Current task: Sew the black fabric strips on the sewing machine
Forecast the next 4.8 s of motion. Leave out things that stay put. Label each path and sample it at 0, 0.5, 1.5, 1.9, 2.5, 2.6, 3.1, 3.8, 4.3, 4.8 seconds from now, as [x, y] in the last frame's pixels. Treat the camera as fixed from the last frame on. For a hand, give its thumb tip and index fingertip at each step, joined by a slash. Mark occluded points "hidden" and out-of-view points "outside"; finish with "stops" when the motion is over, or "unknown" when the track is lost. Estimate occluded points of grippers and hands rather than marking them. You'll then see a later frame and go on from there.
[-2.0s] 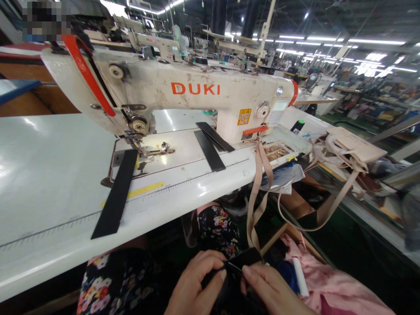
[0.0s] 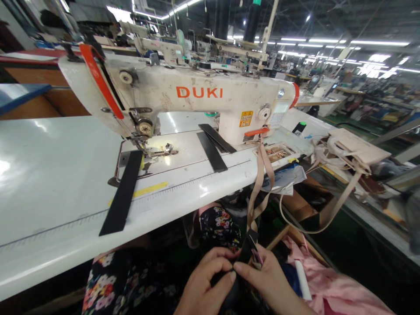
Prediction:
black fabric strip: [244, 255] [244, 245] [242, 251] [244, 253] [243, 253] [244, 254] [242, 254] [242, 236] [234, 240] [242, 246]
pink thread snips: [257, 252] [260, 241] [249, 267] [240, 274] [237, 274] [236, 276] [246, 263] [256, 243] [247, 245] [244, 270]
left hand: [232, 271]/[235, 285] [223, 272]/[222, 279] [224, 270]/[223, 283] [223, 268]/[223, 282] [224, 272]/[222, 285] [225, 271]/[223, 286] [225, 273]/[222, 285] [218, 272]/[216, 281] [216, 279]/[211, 291] [216, 274]/[217, 283]
right hand: [235, 270]/[234, 256] [239, 246]/[236, 245] [253, 260]/[246, 297] [241, 265]/[242, 299] [241, 270]/[237, 299] [241, 278]/[241, 293] [245, 262]/[247, 280] [235, 247]/[229, 248] [229, 245]/[236, 261] [249, 266]/[242, 297]

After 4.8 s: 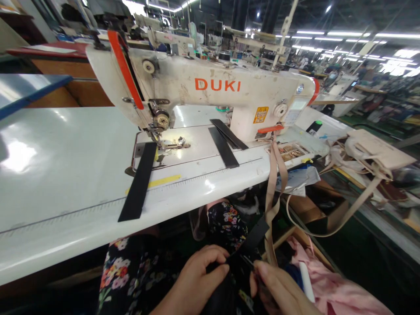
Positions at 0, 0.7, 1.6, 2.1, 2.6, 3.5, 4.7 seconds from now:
black fabric strip: [251, 242] [254, 246] [256, 249] [257, 246] [244, 239] [240, 235] [250, 235]
pink thread snips: [253, 266] [243, 269] [243, 271] [243, 263] [262, 230] [256, 234] [236, 251]
left hand: [225, 267]/[225, 276] [228, 266]/[227, 277] [233, 272]/[229, 284] [229, 267]/[229, 278] [225, 264]/[227, 279] [228, 250]/[231, 266] [229, 256]/[231, 272]
right hand: [259, 262]/[250, 292] [246, 263]/[245, 295] [247, 267]/[250, 299] [247, 261]/[247, 292] [245, 241]/[251, 250] [243, 238]/[241, 233] [241, 246]/[242, 275]

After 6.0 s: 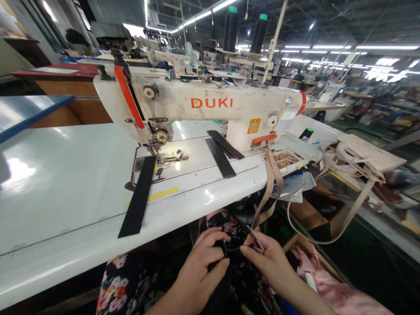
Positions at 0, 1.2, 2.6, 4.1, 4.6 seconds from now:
black fabric strip: [240, 242] [265, 247] [234, 248] [248, 239] [249, 239]
pink thread snips: [257, 242] [239, 264] [255, 253] [238, 260] [238, 262]
left hand: [224, 257]/[228, 274] [228, 265]/[232, 282] [224, 259]/[222, 273] [227, 263]/[223, 278] [227, 265]/[221, 279]
right hand: [241, 246]/[248, 255] [244, 263]/[240, 294] [237, 257]/[245, 266] [242, 255]/[240, 287] [240, 256]/[240, 290]

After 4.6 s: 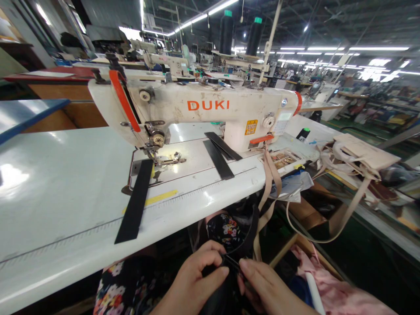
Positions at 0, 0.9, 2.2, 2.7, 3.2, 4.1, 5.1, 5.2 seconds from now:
black fabric strip: [248, 241] [227, 257] [231, 235] [203, 241] [203, 237] [204, 243] [196, 245] [196, 245]
pink thread snips: [238, 265] [244, 261] [252, 217] [271, 179] [286, 149] hidden hidden hidden
left hand: [226, 268]/[220, 282] [224, 273]/[225, 289] [200, 255]/[209, 228] [214, 255]/[226, 251] [215, 251]/[225, 243] [218, 254]/[224, 255] [209, 244]/[218, 249] [209, 244]/[218, 249]
right hand: [239, 259]/[240, 293] [231, 264]/[238, 275] [237, 223]/[243, 237] unknown

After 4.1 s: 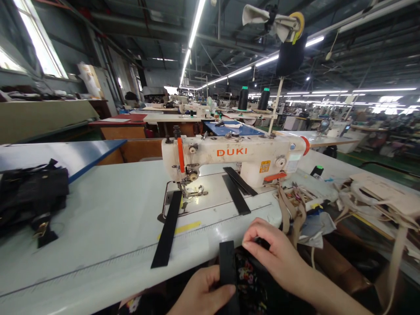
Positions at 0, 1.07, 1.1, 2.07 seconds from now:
black fabric strip: [228, 277] [221, 277] [221, 277] [217, 279]
left hand: [241, 288]/[245, 295] [233, 277]/[239, 287] [233, 276]/[239, 287] [230, 282]/[231, 296]
right hand: [245, 244]/[246, 249] [249, 238]/[251, 250] [250, 237]/[253, 249] [250, 242]/[252, 255]

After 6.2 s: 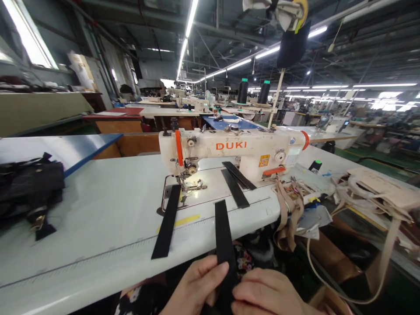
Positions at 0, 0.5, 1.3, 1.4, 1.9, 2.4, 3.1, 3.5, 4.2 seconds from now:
black fabric strip: [225, 252] [224, 258] [224, 255] [224, 256] [223, 254] [223, 257] stops
right hand: [236, 311]/[227, 314] [239, 272]/[237, 273] [237, 257]/[238, 263] [235, 256]/[238, 265] [246, 247]/[252, 260] [236, 252]/[237, 265] [232, 270]/[232, 281] [242, 274]/[254, 290] [249, 276]/[255, 292]

